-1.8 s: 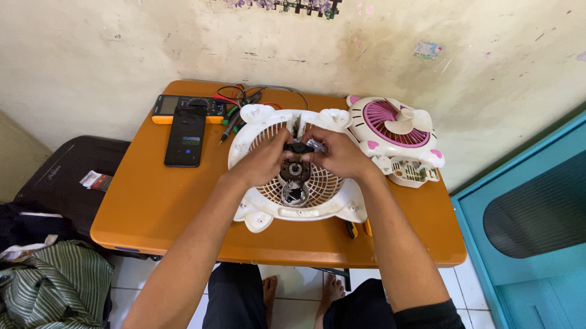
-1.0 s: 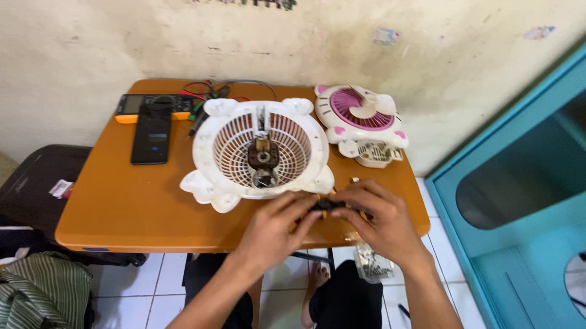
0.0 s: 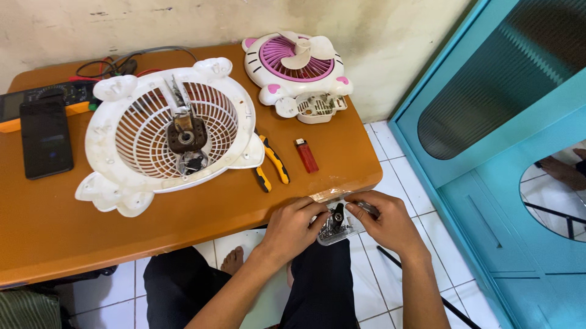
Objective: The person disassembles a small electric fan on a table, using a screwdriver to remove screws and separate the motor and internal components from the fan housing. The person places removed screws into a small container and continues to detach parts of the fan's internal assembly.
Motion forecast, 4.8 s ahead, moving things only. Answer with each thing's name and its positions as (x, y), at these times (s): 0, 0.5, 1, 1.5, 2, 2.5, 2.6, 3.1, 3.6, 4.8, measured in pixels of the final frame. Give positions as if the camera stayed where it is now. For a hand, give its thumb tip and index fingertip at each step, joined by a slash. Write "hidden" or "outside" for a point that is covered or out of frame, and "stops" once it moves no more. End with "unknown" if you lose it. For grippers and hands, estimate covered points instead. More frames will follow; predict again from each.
white plastic fan housing with grille: (172, 133) (172, 133) (186, 134) (183, 134) (183, 137) (179, 134) (179, 135) (182, 130) (180, 125) (180, 125)
clear-handled screwdriver: (366, 207) (310, 205) (194, 104) (190, 125) (185, 120) (180, 115) (182, 113) (187, 74) (205, 116) (225, 151)
cylindrical metal motor rotor: (186, 137) (186, 137) (186, 137) (181, 136) (177, 133) (172, 131) (173, 128) (166, 120) (167, 136) (159, 173)
left hand: (326, 217)/(325, 211) (272, 216)/(279, 201) (170, 137)/(175, 121) (164, 149)/(165, 131) (189, 162)/(157, 125) (182, 147)/(167, 123) (181, 147)/(169, 123) (148, 109)/(167, 114) (165, 155)/(159, 117) (171, 162)/(178, 149)
right hand: (348, 209)/(349, 202) (285, 210)/(291, 201) (186, 120)/(180, 111) (186, 137)/(181, 128) (177, 133)/(172, 127) (168, 126)/(169, 120) (168, 122)/(170, 116) (158, 74)/(165, 67) (172, 128)/(168, 116) (193, 159)/(189, 145)

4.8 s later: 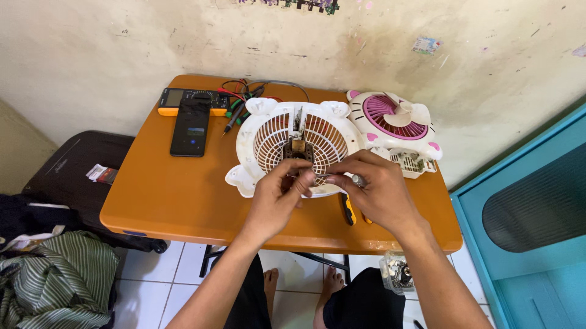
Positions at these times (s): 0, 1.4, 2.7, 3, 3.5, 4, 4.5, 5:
clear-handled screwdriver: (358, 181) hidden (318, 131) (316, 123) (310, 125) stops
left hand: (309, 177)/(311, 169) (401, 279)/(403, 266) (275, 155)/(292, 133) (273, 153)/(289, 134) (275, 152)/(287, 143) (276, 156)/(290, 150) (267, 161)/(293, 150) (285, 156)/(291, 143)
right hand: (330, 180)/(330, 168) (422, 272)/(419, 258) (310, 144)/(306, 137) (313, 133)/(306, 126) (305, 139)/(301, 129) (305, 141)/(302, 128) (308, 142)/(299, 127) (310, 145)/(293, 129)

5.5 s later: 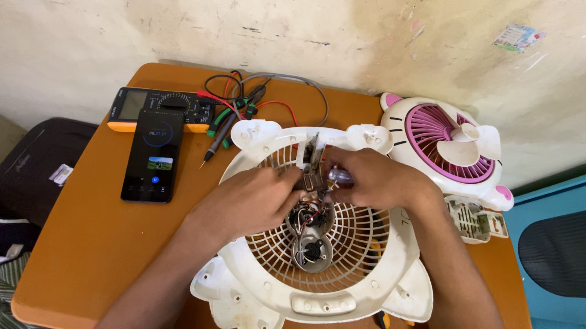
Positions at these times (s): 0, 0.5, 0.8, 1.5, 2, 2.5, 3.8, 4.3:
white plastic fan housing with grille: (313, 226) (312, 226) (313, 226) (312, 223) (313, 222) (315, 214) (334, 244) (334, 244)
clear-handled screwdriver: (340, 175) (339, 201) (340, 209) (339, 221) (345, 202) (365, 157) (470, 234) outside
motor stator with coil: (311, 181) (306, 177) (304, 176) (303, 173) (302, 171) (283, 172) (268, 199) (268, 199)
black motor bearing bracket: (316, 218) (316, 220) (313, 220) (316, 220) (323, 220) (344, 177) (413, 252) outside
left hand: (298, 197)/(287, 189) (288, 179)/(274, 168) (276, 180)/(285, 151) (283, 170)/(281, 153) (278, 179)/(290, 149) (266, 186)/(291, 153) (395, 283)/(387, 250) outside
right hand: (331, 202)/(325, 173) (330, 224)/(318, 212) (337, 233)/(314, 219) (344, 239)/(316, 232) (338, 221)/(328, 217) (349, 178)/(346, 161) (426, 248)/(431, 227) outside

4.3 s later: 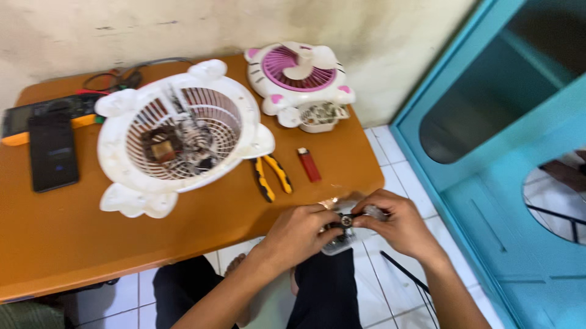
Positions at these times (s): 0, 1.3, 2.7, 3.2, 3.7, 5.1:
white plastic fan housing with grille: (180, 134) (193, 138) (192, 136) (195, 139) (187, 134) (188, 130)
clear-handled screwdriver: (375, 213) (207, 93) hidden hidden (183, 97) (388, 225)
motor stator with coil: (160, 145) (179, 145) (165, 144) stops
left hand: (338, 233)/(336, 221) (190, 145)/(189, 136) (152, 114)/(150, 110) (153, 110)/(150, 110) (156, 108)/(148, 107) (334, 231)/(330, 227)
right hand: (355, 222)/(357, 211) (205, 106)/(210, 98) (202, 122)/(191, 124) (204, 128)/(198, 121) (176, 117)/(179, 106) (363, 222)/(364, 216)

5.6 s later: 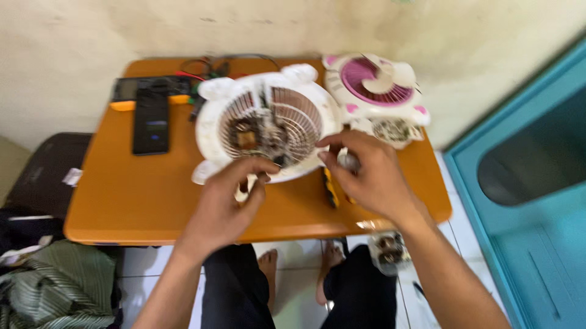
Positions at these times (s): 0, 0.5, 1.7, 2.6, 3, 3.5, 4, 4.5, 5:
white plastic fan housing with grille: (269, 128) (270, 137) (269, 135) (273, 139) stops
clear-handled screwdriver: (349, 163) (240, 120) (290, 98) (271, 137) (283, 114) (275, 115) (289, 114) (277, 134) (283, 141)
motor stator with coil: (244, 135) (241, 133) (272, 98) (253, 126) (252, 136) (261, 140) (264, 141) (263, 144) (267, 145)
left hand: (259, 188)/(268, 170) (234, 145)/(230, 108) (243, 132)/(249, 111) (266, 127)/(245, 112) (254, 135)/(233, 127) (266, 163)/(270, 147) (269, 171)/(273, 161) stops
right hand: (326, 158)/(325, 147) (234, 151)/(230, 107) (267, 116)/(266, 87) (257, 163)/(245, 102) (272, 128)/(275, 98) (272, 109)/(273, 100) (297, 108)/(294, 89) (286, 136)/(276, 122) (295, 140)/(282, 128)

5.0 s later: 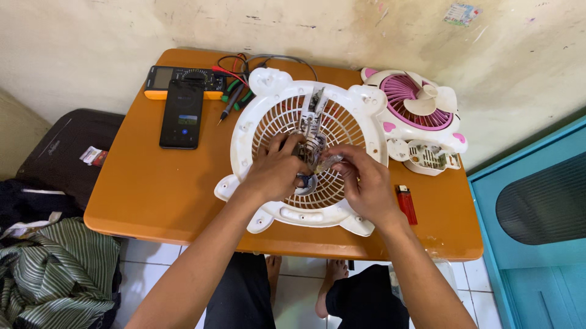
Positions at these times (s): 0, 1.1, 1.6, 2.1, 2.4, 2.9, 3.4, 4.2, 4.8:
clear-handled screwdriver: (328, 163) (311, 165) (315, 164) (310, 162) (311, 157) (309, 158) (311, 160) (315, 157) (315, 153)
left hand: (298, 189)/(310, 178) (298, 189)/(306, 175) (298, 186)/(309, 154) (297, 187)/(310, 161) (297, 186)/(308, 162) (301, 186)/(306, 166) (299, 186)/(307, 174) stops
right hand: (340, 162)/(329, 149) (316, 156)/(310, 165) (303, 165)/(294, 151) (307, 158)/(297, 148) (305, 167)/(306, 147) (309, 163)/(308, 145) (313, 159)/(311, 146) (315, 152)/(306, 141) (314, 152)/(313, 134)

